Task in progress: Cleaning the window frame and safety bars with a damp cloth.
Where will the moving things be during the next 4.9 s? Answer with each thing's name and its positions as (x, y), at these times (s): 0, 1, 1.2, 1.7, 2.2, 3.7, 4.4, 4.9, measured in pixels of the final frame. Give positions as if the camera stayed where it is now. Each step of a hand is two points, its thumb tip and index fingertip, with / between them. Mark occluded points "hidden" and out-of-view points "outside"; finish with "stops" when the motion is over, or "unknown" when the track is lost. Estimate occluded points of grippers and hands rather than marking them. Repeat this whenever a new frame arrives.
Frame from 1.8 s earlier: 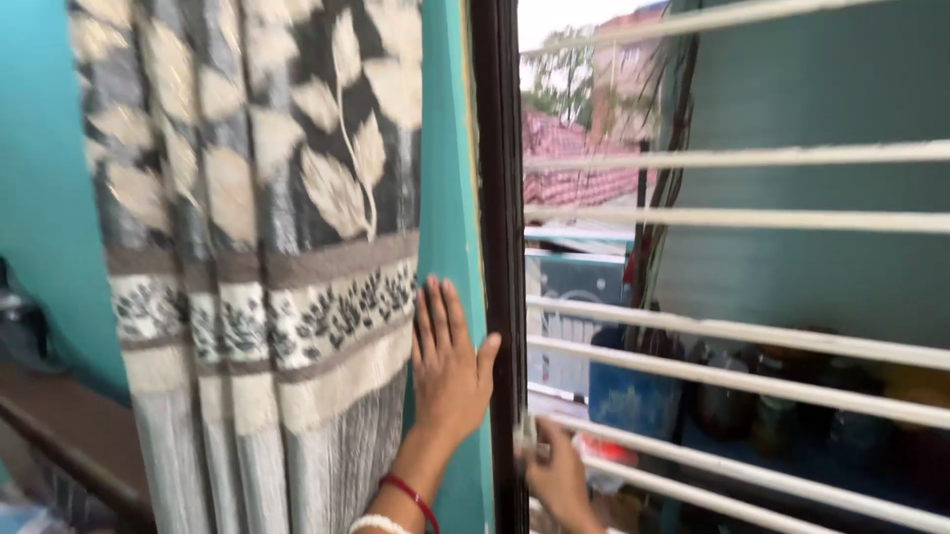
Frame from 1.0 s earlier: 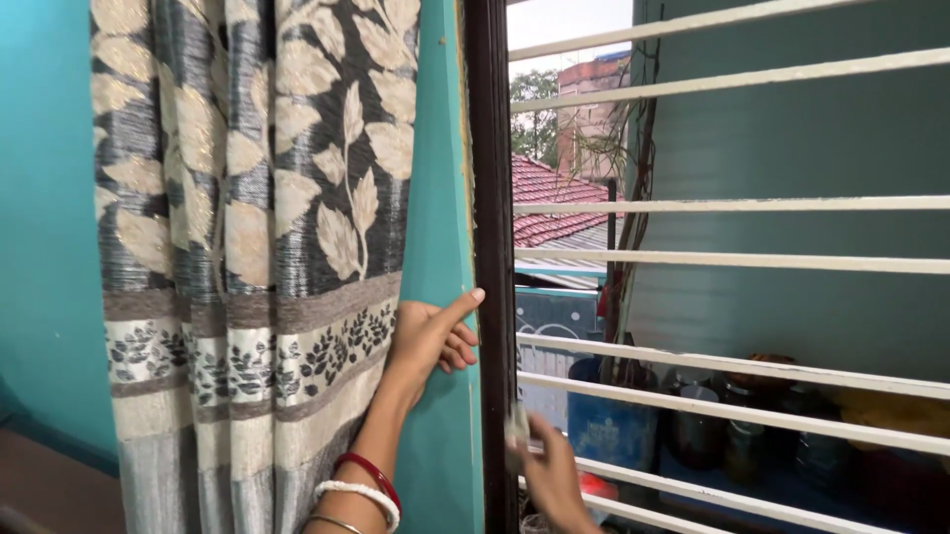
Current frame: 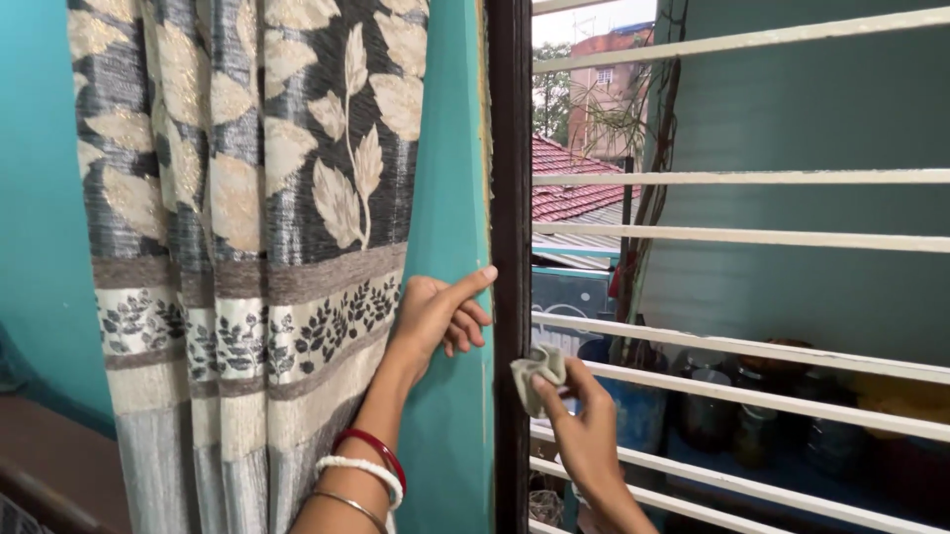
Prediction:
small grey-white cleaning cloth: (537, 375) (518, 388) (521, 446) (520, 317) (520, 322) (526, 231) (523, 221) (524, 258)
left hand: (488, 271)/(482, 320) (481, 267)/(470, 332) (481, 266)/(470, 332) (485, 252)/(463, 282) (474, 240)/(464, 83) (474, 182)/(471, 144) (467, 178)/(471, 160) (455, 201)/(440, 110)
right hand: (532, 379)/(536, 362) (524, 395)/(531, 362) (520, 449)/(534, 419) (515, 315)/(520, 299) (515, 321)/(533, 296) (517, 235)/(523, 218) (513, 216)/(514, 206) (514, 263)/(527, 253)

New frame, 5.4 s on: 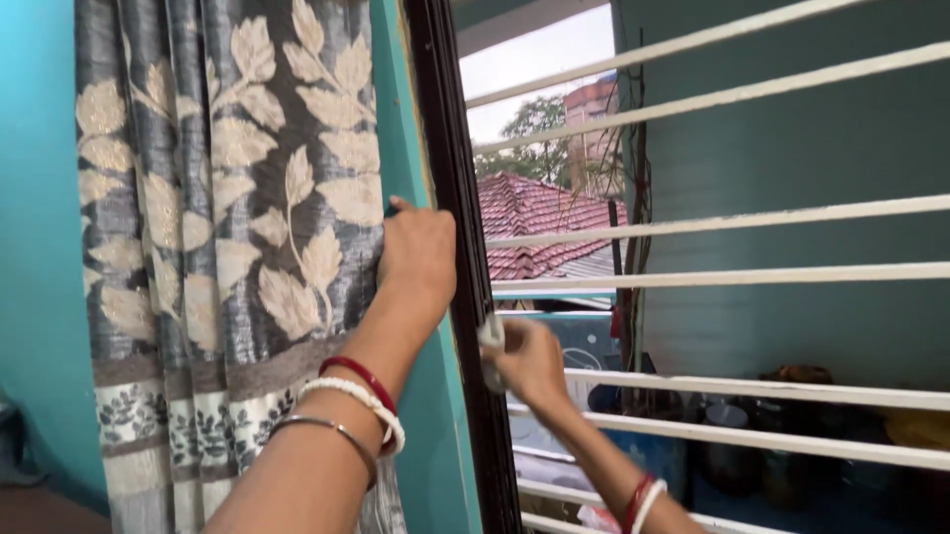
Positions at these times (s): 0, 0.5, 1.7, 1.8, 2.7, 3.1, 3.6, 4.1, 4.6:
small grey-white cleaning cloth: (491, 346) hidden (481, 7) outside (486, 178) (494, 201) outside (530, 196) (486, 117)
left hand: (424, 248)/(422, 221) (415, 242)/(406, 198) (444, 246)/(420, 105) (445, 244)/(420, 99) (423, 185)/(406, 73) (424, 147)/(393, 19) (424, 176)/(393, 36) (444, 162)/(407, 36) (432, 166)/(398, 37)
right hand: (486, 352)/(489, 335) (534, 461)/(539, 429) (477, 16)/outside outside (488, 181)/(505, 151) (498, 211)/(508, 176) outside (529, 214)/(524, 187) (492, 156)/(478, 128)

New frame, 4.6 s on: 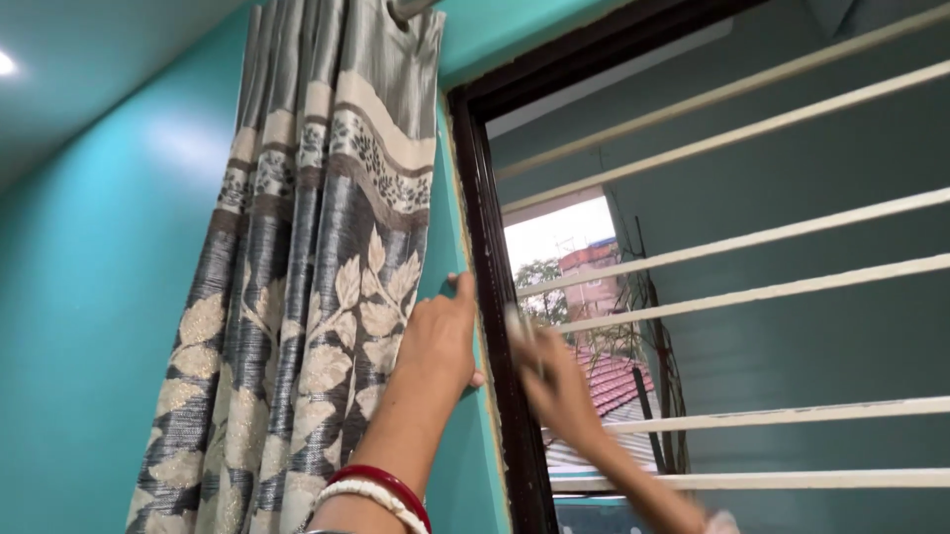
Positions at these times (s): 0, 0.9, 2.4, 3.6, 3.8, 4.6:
small grey-white cleaning cloth: (520, 332) (537, 411) (566, 411) (494, 89) (502, 78) (490, 249)
left hand: (475, 382)/(450, 276) (468, 389)/(438, 272) (479, 381)/(445, 263) (455, 247)/(444, 156) (463, 272)/(437, 147) (448, 271)/(432, 165)
right hand: (526, 366)/(513, 341) (547, 429)/(551, 392) (566, 439)/(574, 410) (501, 123)/(487, 101) (509, 101)/(497, 72) (490, 274)/(486, 244)

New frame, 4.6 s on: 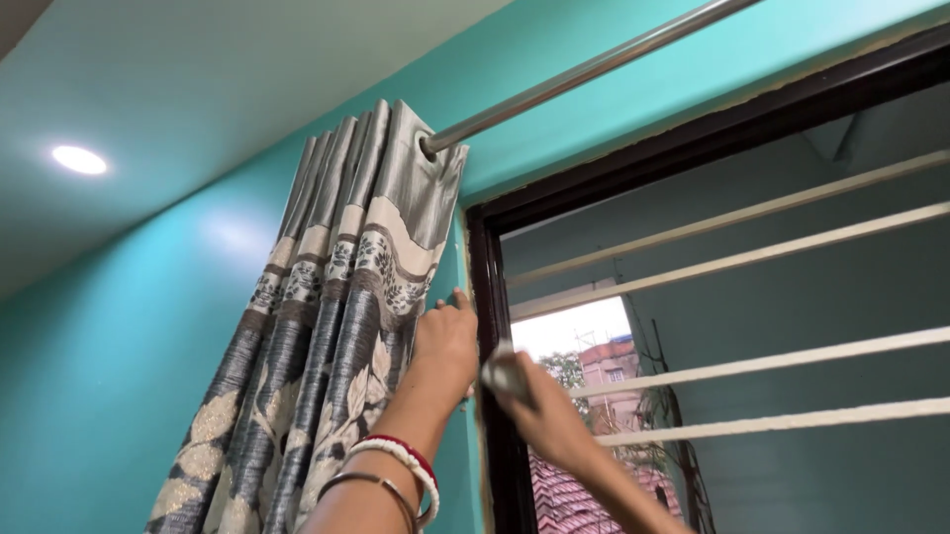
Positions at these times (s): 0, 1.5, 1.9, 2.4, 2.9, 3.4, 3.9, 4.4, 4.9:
small grey-white cleaning cloth: (503, 372) (513, 333) (526, 523) outside outside outside outside outside outside
left hand: (461, 390)/(451, 288) (465, 406)/(450, 309) outside/(442, 492) outside outside outside outside outside outside
right hand: (503, 398)/(499, 367) (507, 356)/(516, 320) outside/(526, 497) outside outside outside outside outside outside

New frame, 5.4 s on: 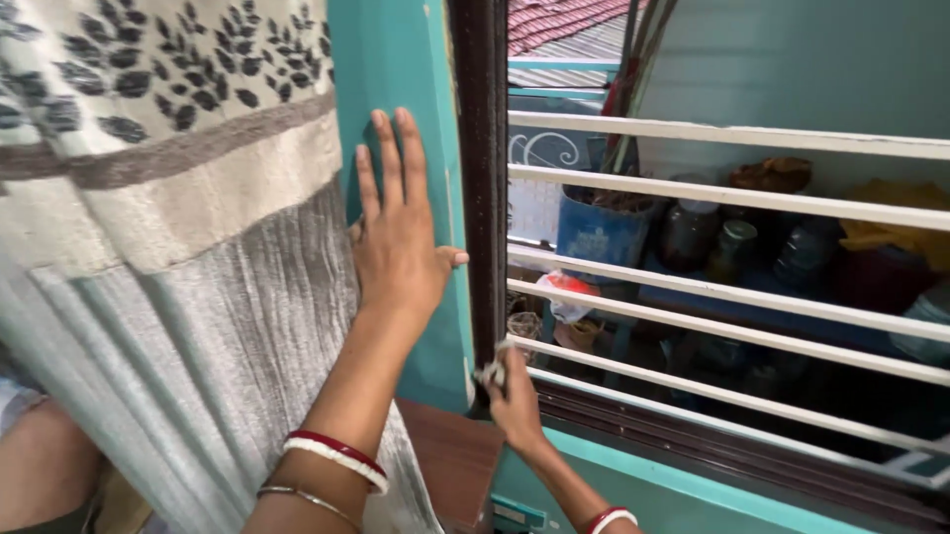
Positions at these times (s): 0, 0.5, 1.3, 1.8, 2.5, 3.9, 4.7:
small grey-white cleaning cloth: (494, 368) (535, 364) (649, 468) (499, 411) (814, 513) (667, 503) hidden
left hand: (468, 259)/(404, 112) (538, 393)/(539, 361) (505, 424)/(495, 408) (483, 419)/(480, 399) (473, 396)/(469, 374) (494, 406)/(480, 390) (497, 406)/(474, 382)
right hand: (489, 379)/(497, 355) (520, 412)/(521, 377) (669, 518)/(644, 465) (511, 441)/(499, 418) outside/(807, 508) outside/(667, 504) (487, 472)/(478, 426)

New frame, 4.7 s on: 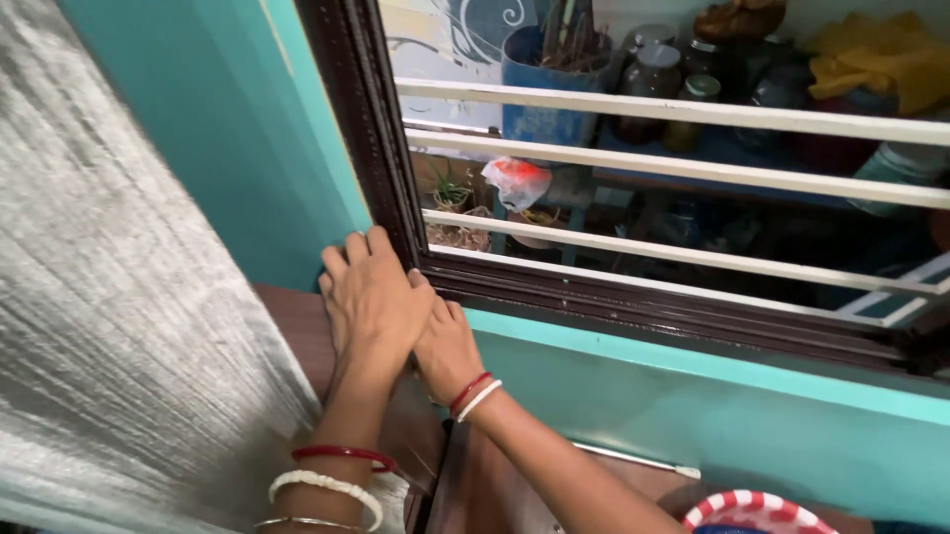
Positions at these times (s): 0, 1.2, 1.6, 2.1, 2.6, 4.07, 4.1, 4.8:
small grey-white cleaning cloth: hidden (785, 376) (476, 315) (825, 366) (538, 356) (663, 292) (654, 291) (454, 254)
left hand: (414, 273)/(383, 249) (398, 310)/(387, 254) (380, 289)/(382, 242) (388, 270)/(380, 227) (401, 287)/(368, 171) (414, 318)/(379, 204) (415, 319)/(380, 205) (425, 305)/(399, 207)
right hand: (416, 347)/(397, 299) (771, 409)/(780, 367) (476, 352)/(475, 331) (819, 397)/(822, 369) (558, 398)/(530, 357) (675, 306)/(667, 278) (669, 307)/(658, 283) (466, 259)/(447, 243)

